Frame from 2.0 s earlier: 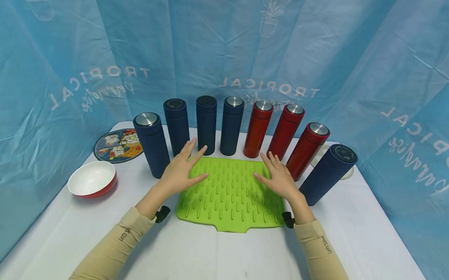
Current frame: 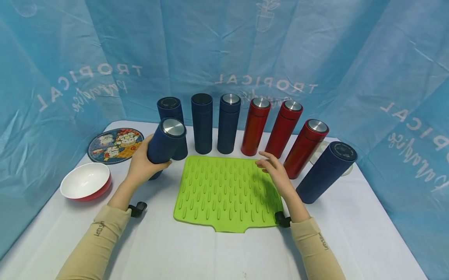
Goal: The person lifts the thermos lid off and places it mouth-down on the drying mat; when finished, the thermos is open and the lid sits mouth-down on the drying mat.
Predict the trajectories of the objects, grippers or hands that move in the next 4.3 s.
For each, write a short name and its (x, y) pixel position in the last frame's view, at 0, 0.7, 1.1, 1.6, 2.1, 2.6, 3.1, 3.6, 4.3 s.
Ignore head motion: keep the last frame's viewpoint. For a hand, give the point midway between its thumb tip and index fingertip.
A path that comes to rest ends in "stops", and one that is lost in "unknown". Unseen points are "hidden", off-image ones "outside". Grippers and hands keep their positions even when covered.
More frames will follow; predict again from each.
navy thermos body: (161, 153) (179, 163) (188, 165) (193, 167) (196, 168) (192, 169) stops
navy lid with silver top: (172, 131) (222, 158) (231, 163) (237, 167) stops
left hand: (160, 148) (188, 161) (197, 164) (202, 167) (204, 168) (201, 169) stops
right hand: (255, 155) (254, 155) (244, 153) (232, 155) (230, 156) (227, 166) (235, 153) (231, 164) (231, 158)

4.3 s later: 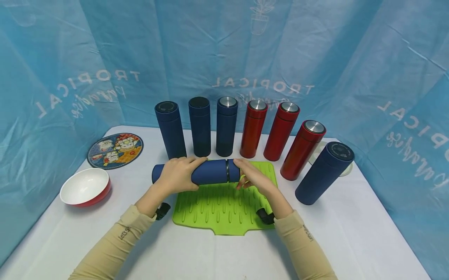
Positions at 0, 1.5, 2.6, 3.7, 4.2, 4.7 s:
navy thermos body: (190, 173) (188, 172) (164, 157) (146, 161) stops
navy lid with silver top: (234, 170) (234, 169) (241, 162) (235, 160) (222, 156) (205, 159)
left hand: (199, 172) (198, 172) (161, 152) (144, 156) (143, 155) (141, 153)
right hand: (229, 160) (231, 160) (237, 155) (230, 153) (217, 153) (199, 156)

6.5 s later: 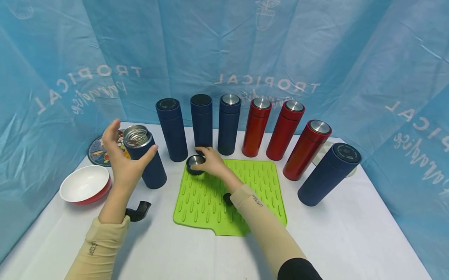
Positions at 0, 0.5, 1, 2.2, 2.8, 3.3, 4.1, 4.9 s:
navy thermos body: (173, 135) (173, 135) (173, 135) (173, 135) (177, 135) (175, 135) (177, 133) (197, 138)
navy lid with black top: (168, 107) (168, 107) (168, 107) (168, 107) (168, 107) (168, 107) (166, 107) (203, 114)
left hand: (135, 134) (157, 133) (180, 134) (168, 123) (168, 128) (170, 131) (171, 130) (188, 136)
right hand: (189, 157) (201, 150) (216, 147) (252, 152) (262, 164) (266, 175) (269, 178) (269, 178)

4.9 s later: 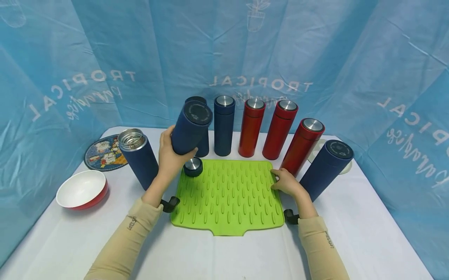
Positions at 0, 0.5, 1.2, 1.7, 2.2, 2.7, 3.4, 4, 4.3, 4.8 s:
navy thermos body: (186, 138) (191, 159) (191, 165) (193, 166) (195, 167) stops
navy lid with black top: (197, 116) (229, 145) (233, 161) (235, 163) (238, 164) (239, 164) (236, 164) (238, 166) stops
left hand: (183, 137) (195, 155) (196, 165) (198, 165) (200, 167) (200, 167) (199, 170) stops
right hand: (265, 178) (264, 177) (254, 157) (238, 149) (231, 155) (231, 154) (230, 160) (236, 153) (234, 160) (235, 154)

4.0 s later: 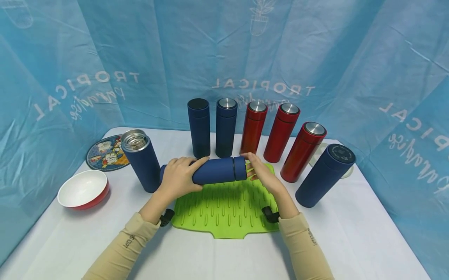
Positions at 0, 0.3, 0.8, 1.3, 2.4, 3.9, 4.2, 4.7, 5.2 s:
navy thermos body: (197, 172) (197, 172) (197, 171) (198, 172) (197, 172) (200, 153) (189, 140) (178, 133) (173, 134)
navy lid with black top: (240, 168) (240, 169) (240, 169) (242, 170) (241, 169) (252, 162) (251, 164) (249, 166) (246, 167)
left hand: (201, 172) (201, 173) (201, 172) (202, 173) (201, 172) (193, 156) (184, 145) (174, 135) (170, 134)
right hand: (238, 155) (235, 162) (237, 156) (236, 162) (236, 161) (248, 155) (247, 156) (244, 159) (242, 160)

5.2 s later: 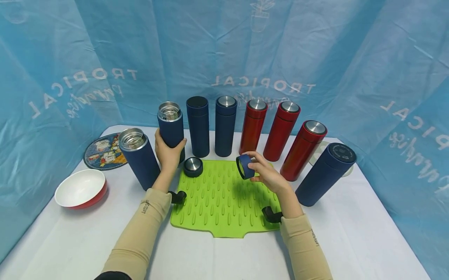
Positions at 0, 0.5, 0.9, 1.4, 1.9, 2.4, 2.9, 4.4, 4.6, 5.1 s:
navy lid with black top: (246, 166) (242, 165) (227, 164) (217, 165) (214, 166) stops
left hand: (169, 132) (166, 135) (165, 136) (164, 135) (164, 135) (172, 143) (184, 146) (193, 127) (194, 125) (194, 123)
right hand: (241, 159) (237, 158) (220, 159) (211, 163) (207, 165) (206, 166) (205, 166) (255, 162) (257, 165) (262, 175)

